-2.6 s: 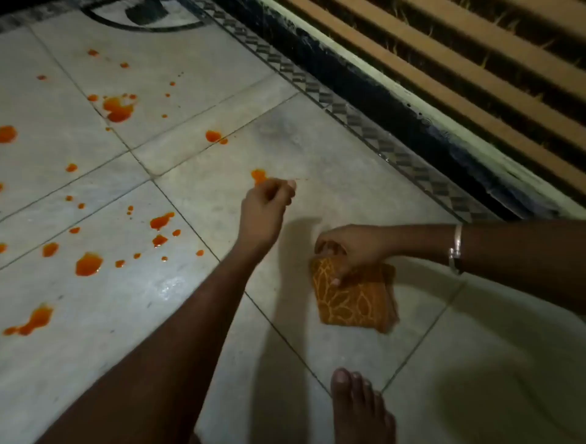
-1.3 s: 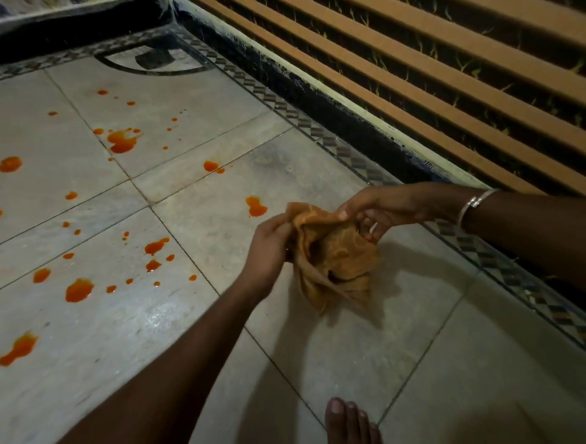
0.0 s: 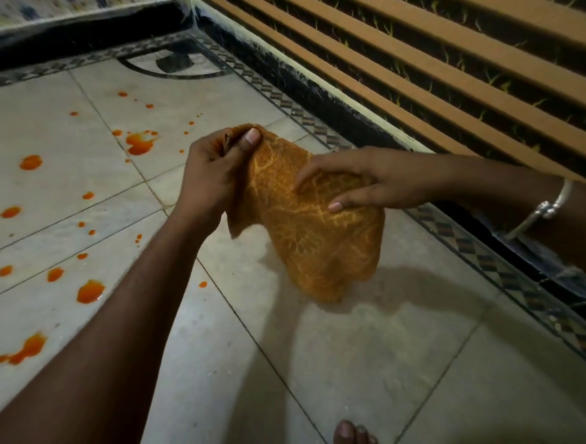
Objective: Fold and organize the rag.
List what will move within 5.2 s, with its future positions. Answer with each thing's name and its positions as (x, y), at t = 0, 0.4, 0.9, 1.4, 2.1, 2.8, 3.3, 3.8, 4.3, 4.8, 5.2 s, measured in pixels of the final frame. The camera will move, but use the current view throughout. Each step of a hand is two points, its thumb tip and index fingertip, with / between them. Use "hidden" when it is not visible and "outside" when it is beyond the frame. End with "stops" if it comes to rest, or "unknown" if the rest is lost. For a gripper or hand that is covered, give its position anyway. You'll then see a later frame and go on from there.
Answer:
orange patterned rag: (309, 215) (298, 218) (302, 140) (281, 194) (275, 150) (304, 129) (284, 162) (291, 190) (277, 177) (281, 177) (274, 169)
left hand: (255, 130)/(266, 136) (274, 129)/(250, 109) (259, 115)/(269, 114) (226, 111)/(234, 110) (208, 82)/(208, 72) (310, 153)/(312, 143) (284, 143)/(267, 103) (279, 147)/(282, 137) (269, 148)/(259, 141) (270, 179)/(260, 134) (261, 148)/(257, 149)
right hand: (330, 207)/(292, 181) (315, 153)/(277, 142) (314, 114)/(299, 103) (296, 161)/(273, 136) (308, 140)/(281, 102) (291, 85)/(287, 108) (287, 113)/(236, 83) (294, 98)/(293, 108) (294, 159)/(279, 127) (289, 166)/(282, 134) (280, 143)/(289, 137)

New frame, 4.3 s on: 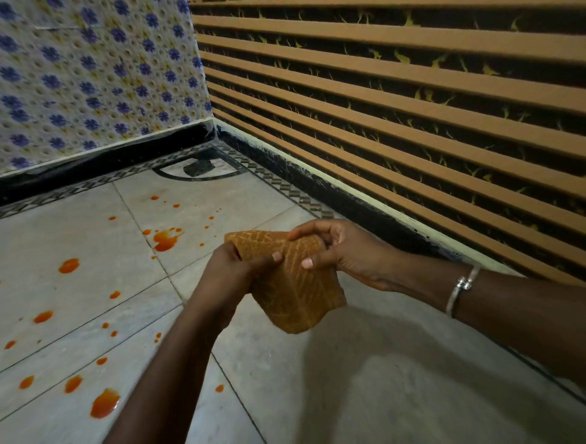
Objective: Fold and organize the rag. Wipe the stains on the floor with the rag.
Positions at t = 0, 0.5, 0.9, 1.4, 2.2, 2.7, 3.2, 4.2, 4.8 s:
orange patterned rag: (291, 279) (295, 277) (288, 274) (280, 272) (323, 320) (284, 300) (259, 312) (277, 351) (323, 383)
left hand: (282, 255)/(273, 246) (285, 280)/(273, 240) (276, 259)/(272, 256) (258, 261)/(267, 258) (306, 334)/(308, 303) (313, 306)/(302, 281) (289, 307)/(268, 285) (316, 352)/(295, 322) (368, 398)/(347, 358)
right hand: (305, 263)/(290, 236) (301, 267)/(293, 239) (292, 251)/(300, 244) (294, 245)/(294, 244) (357, 308)/(346, 280) (346, 303)/(348, 279) (344, 304)/(344, 280) (332, 300)/(327, 285) (337, 305)/(328, 286)

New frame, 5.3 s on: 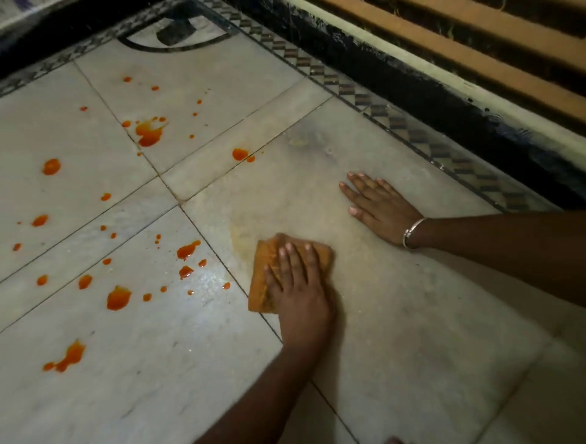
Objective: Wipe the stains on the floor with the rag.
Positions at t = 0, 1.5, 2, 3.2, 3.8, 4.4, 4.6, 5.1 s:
orange patterned rag: (287, 273) (317, 240) (336, 255) (421, 282) (282, 175) (150, 170) (164, 173) (239, 139)
left hand: (320, 283)/(304, 250) (348, 253)/(335, 216) (367, 269)/(358, 229) (424, 287)/(441, 266) (274, 163)/(289, 152) (133, 167)/(139, 153) (154, 165)/(158, 155) (257, 144)/(235, 123)
right hand: (353, 207)/(344, 182) (335, 204)/(326, 186) (335, 202)/(327, 185) (389, 137)/(376, 156) (343, 118)/(343, 143) (289, 119)/(287, 99) (280, 139)/(278, 117) (289, 144)/(291, 119)

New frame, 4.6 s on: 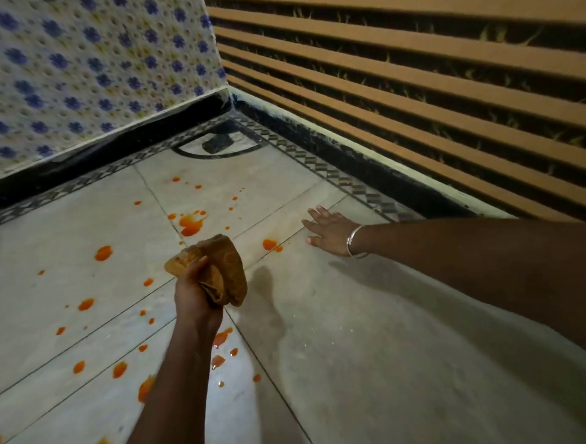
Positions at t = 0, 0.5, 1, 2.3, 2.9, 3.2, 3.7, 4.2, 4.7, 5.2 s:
orange patterned rag: (212, 268) (273, 236) (264, 238) (285, 246) (279, 251) (275, 251) (268, 235) (267, 249) (271, 268) (276, 291)
left hand: (207, 263)/(208, 252) (289, 241)/(269, 221) (284, 237)/(267, 220) (310, 244)/(288, 228) (273, 237)/(275, 245) (224, 229)/(232, 245) (294, 232)/(280, 216) (295, 249)/(278, 230) (307, 268)/(282, 245) (264, 278)/(273, 281)
right hand: (308, 237)/(305, 218) (314, 237)/(314, 216) (317, 241)/(314, 221) (320, 241)/(315, 222) (320, 240)/(315, 221) (319, 240)/(314, 221) (319, 242)/(315, 222) (320, 242)/(314, 222) (319, 242)/(312, 222) (317, 269)/(301, 244)

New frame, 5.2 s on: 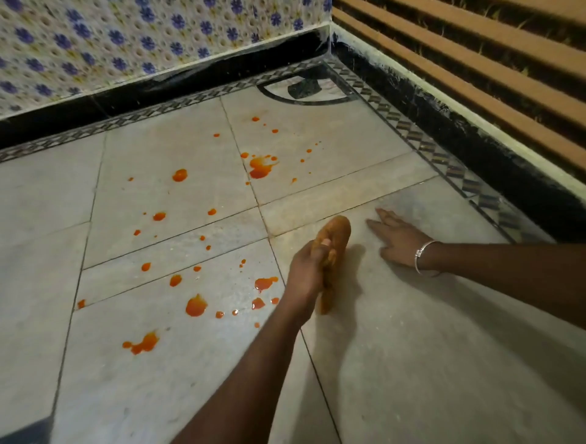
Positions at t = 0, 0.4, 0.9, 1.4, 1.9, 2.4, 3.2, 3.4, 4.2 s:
orange patterned rag: (332, 256) (322, 264) (328, 249) (320, 263) (310, 235) (318, 233) (264, 298) (266, 298) (283, 289)
left hand: (324, 240)/(332, 246) (288, 234)/(313, 235) (311, 246)/(321, 242) (259, 197)/(266, 221) (292, 217)/(276, 210) (292, 232)/(291, 221) (231, 325)/(244, 315) (255, 292)/(251, 268) (312, 286)/(298, 257)
right hand: (380, 248)/(369, 216) (328, 252)/(322, 220) (342, 247)/(318, 223) (325, 230)/(307, 235) (338, 224)/(331, 212) (337, 227)/(338, 214) (312, 301)/(306, 296) (303, 273)/(299, 246) (317, 268)/(310, 242)

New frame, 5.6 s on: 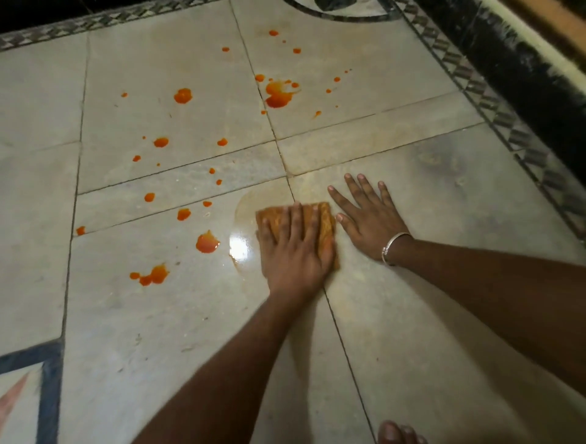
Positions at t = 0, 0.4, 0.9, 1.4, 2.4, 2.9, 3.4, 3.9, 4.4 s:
orange patterned rag: (297, 238) (305, 254) (302, 248) (300, 241) (276, 246) (273, 245) (227, 240) (194, 267) (192, 267)
left hand: (331, 239)/(313, 206) (339, 259)/(321, 223) (335, 251)/(323, 215) (330, 244)/(317, 208) (315, 257)/(289, 217) (267, 244)/(283, 249) (216, 232)/(186, 223) (230, 258)/(206, 238) (227, 253)/(201, 237)
right hand: (342, 215)/(336, 186) (342, 216)/(341, 187) (341, 216)/(340, 188) (342, 216)/(342, 190) (341, 219)/(343, 194) (320, 205)/(324, 185) (270, 220)/(272, 196) (259, 226)/(266, 197) (261, 226)/(265, 198)

